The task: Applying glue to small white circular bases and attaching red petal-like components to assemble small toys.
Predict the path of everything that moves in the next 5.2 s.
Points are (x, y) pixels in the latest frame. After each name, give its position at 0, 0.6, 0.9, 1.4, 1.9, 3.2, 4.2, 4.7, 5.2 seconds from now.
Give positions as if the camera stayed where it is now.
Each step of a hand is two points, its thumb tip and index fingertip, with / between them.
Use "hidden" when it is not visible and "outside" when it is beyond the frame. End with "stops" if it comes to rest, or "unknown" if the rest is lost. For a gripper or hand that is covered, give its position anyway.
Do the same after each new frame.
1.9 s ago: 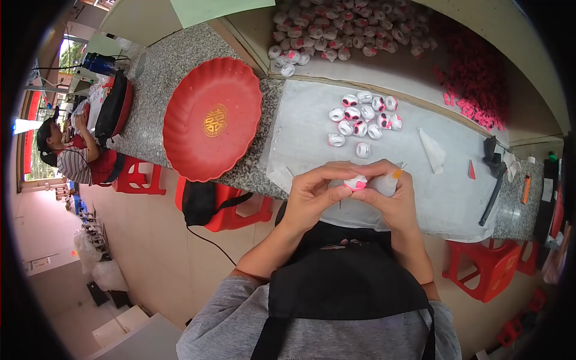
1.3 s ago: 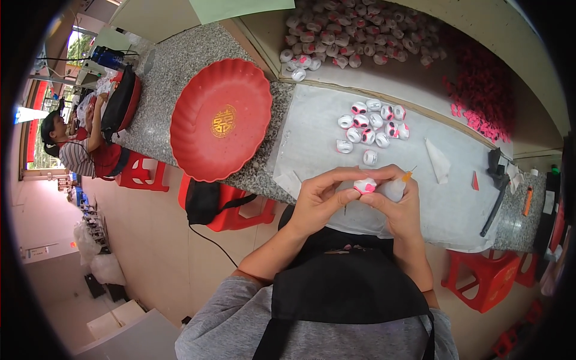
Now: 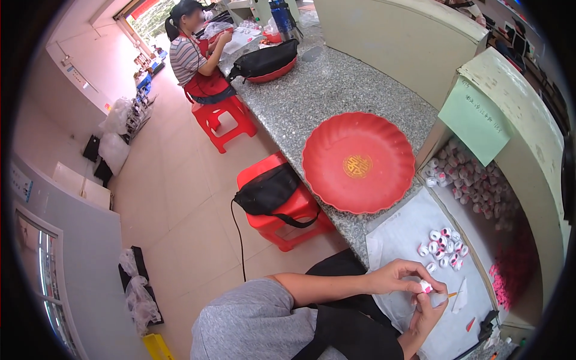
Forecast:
translucent glue bottle with orange nozzle: (437, 299) (436, 302) (435, 301) (427, 301) (434, 299) (440, 303) (442, 315) (442, 320) (440, 308)
white and pink round toy: (426, 287) (423, 291) (422, 290) (414, 292) (423, 288) hidden hidden hidden (440, 239)
left hand: (419, 290)/(430, 284) (416, 296)/(427, 289) (418, 295)/(428, 287) (407, 296)/(417, 290) (415, 292)/(427, 284) (449, 246)/(462, 229) (451, 260)/(463, 244) (502, 199)/(506, 186) (452, 234)/(458, 222)
right hand: (421, 292)/(431, 282) (421, 296)/(429, 286) (419, 295)/(429, 285) (411, 298)/(419, 288) (417, 294)/(426, 280) (425, 295)/(433, 285) (431, 308)/(437, 299) (430, 311)/(438, 303) (440, 311)/(450, 299)

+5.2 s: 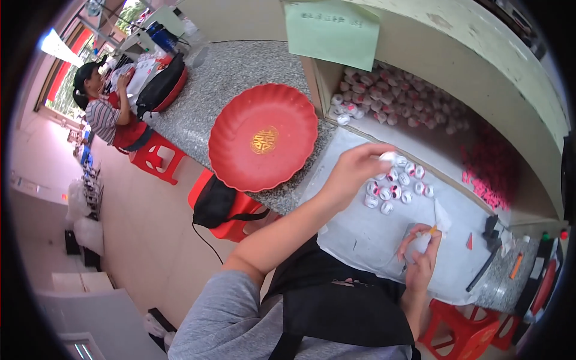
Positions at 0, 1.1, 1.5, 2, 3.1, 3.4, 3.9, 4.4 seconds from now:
translucent glue bottle with orange nozzle: (419, 245) (410, 267) (406, 267) (404, 270) (406, 270) (404, 269) (404, 271) (457, 220)
white and pink round toy: (389, 159) (379, 206) (374, 225) (374, 226) (377, 230) (377, 230) (375, 229) (348, 202)
right hand: (419, 248)/(427, 230) (391, 277)/(425, 265) (388, 278)/(420, 268) (386, 279)/(418, 270) (390, 278)/(419, 272) (388, 276)/(418, 270) (387, 279)/(416, 272) (447, 221)/(461, 211)

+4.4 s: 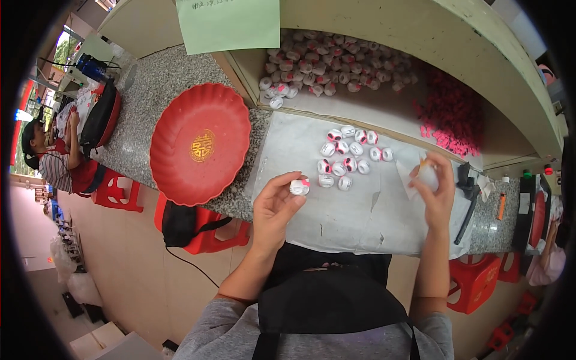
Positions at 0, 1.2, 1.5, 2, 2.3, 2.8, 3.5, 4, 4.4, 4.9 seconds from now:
translucent glue bottle with orange nozzle: (427, 176) (376, 201) (369, 208) (363, 212) (356, 214) (361, 215) (364, 211) (364, 208) (362, 210) (353, 205)
white and pink round toy: (300, 186) (318, 195) (324, 198) (324, 204) (327, 208) (330, 214) (332, 209) (331, 204) (329, 207) (322, 201)
tiny pink toy sunglasses: hidden (340, 201) (329, 209) (326, 210) (329, 215) hidden hidden hidden hidden hidden
left hand: (304, 200)/(298, 174) (319, 209)/(315, 182) (320, 209)/(322, 188) (322, 216)/(322, 195) (319, 218)/(323, 198) (323, 223)/(325, 207) (325, 219)/(330, 199) (325, 216)/(326, 197) (323, 218)/(325, 199) (319, 210)/(319, 195)
right hand: (416, 180)/(428, 166) (349, 203)/(353, 198) (341, 211)/(344, 203) (336, 212)/(345, 194) (326, 223)/(331, 198) (331, 222)/(333, 204) (333, 217)/(335, 198) (334, 214)/(333, 195) (333, 216)/(332, 199) (326, 211)/(326, 194)

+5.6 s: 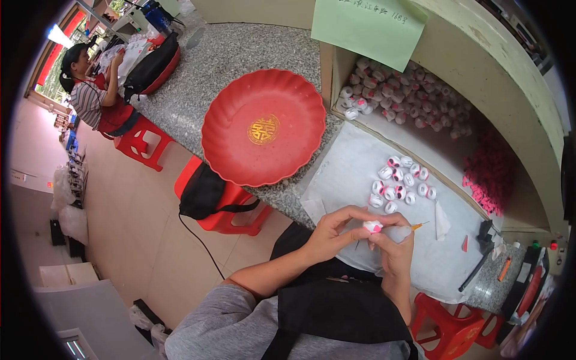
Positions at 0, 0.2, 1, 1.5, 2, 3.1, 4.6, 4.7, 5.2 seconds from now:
translucent glue bottle with orange nozzle: (397, 233) (406, 238) (415, 242) (413, 242) (411, 236) (414, 238) (426, 247) stops
white and pink round toy: (373, 227) (380, 233) (389, 238) (387, 239) (376, 235) (384, 242) (388, 179) stops
left hand: (366, 234)/(372, 217) (374, 238)/(381, 225) (385, 242)/(394, 228) (384, 242)/(393, 231) (381, 242)/(392, 225) (384, 239)/(393, 225) (417, 112)/(420, 102) (421, 109)/(419, 97) (426, 114)/(431, 105)
right hand: (373, 235)/(380, 223) (380, 239)/(388, 226) (390, 241)/(398, 226) (390, 244)/(400, 230) (388, 237)/(398, 223) (392, 236)/(400, 221) (409, 243)/(411, 231) (406, 244)/(410, 233) (409, 240)/(414, 226)

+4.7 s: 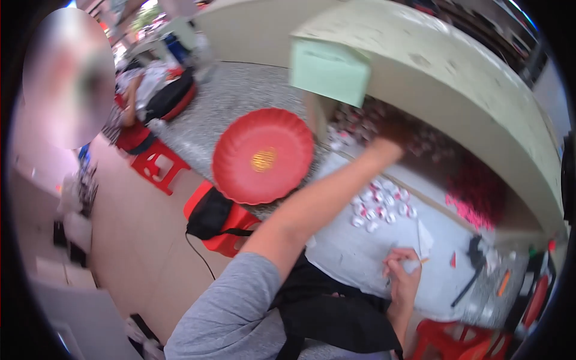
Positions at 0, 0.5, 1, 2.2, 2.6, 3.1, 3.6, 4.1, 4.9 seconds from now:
translucent glue bottle with orange nozzle: (410, 265) (413, 265) (398, 260) (397, 272) (392, 274) (391, 274) (392, 275) stops
white and pink round toy: hidden hidden (361, 218) (362, 233) (362, 234) (362, 235) (363, 238) (365, 240) (368, 240)
left hand: (410, 140)/(408, 130) (411, 144)/(416, 135) (360, 223)/(367, 212) (358, 244)/(364, 223) unknown
right hand: (391, 261)/(395, 251) (395, 257)/(400, 246) (389, 261)/(403, 237) (381, 279)/(409, 270) (373, 281)/(403, 271) (373, 282)/(401, 273) (375, 283)/(403, 275) stops

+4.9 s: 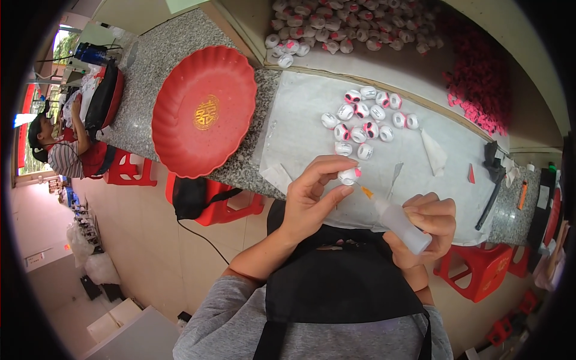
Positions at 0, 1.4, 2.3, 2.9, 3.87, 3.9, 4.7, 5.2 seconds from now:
translucent glue bottle with orange nozzle: (401, 225) (387, 167) (392, 184) (379, 190) (382, 188) (382, 188) (403, 182) (405, 189)
white and pink round toy: (349, 175) (330, 169) (344, 177) (343, 189) (346, 183) (346, 183) (323, 96) (342, 95)
tiny pink toy sunglasses: hidden (351, 164) (346, 183) (345, 195) hidden hidden hidden hidden
left hand: (348, 192)/(350, 166) (333, 187)/(330, 154) (341, 190)/(343, 170) (337, 201)/(342, 180) (340, 194)/(347, 171) (340, 194)/(347, 170) (322, 104)/(321, 87) (320, 31)/(314, 12)
right hand: (377, 236)/(411, 220) (355, 168)/(358, 163) (357, 185)/(364, 179) (343, 201)/(350, 179) (349, 193)/(352, 171) (349, 193)/(352, 171) (375, 183)/(375, 159) (381, 190)/(382, 169)

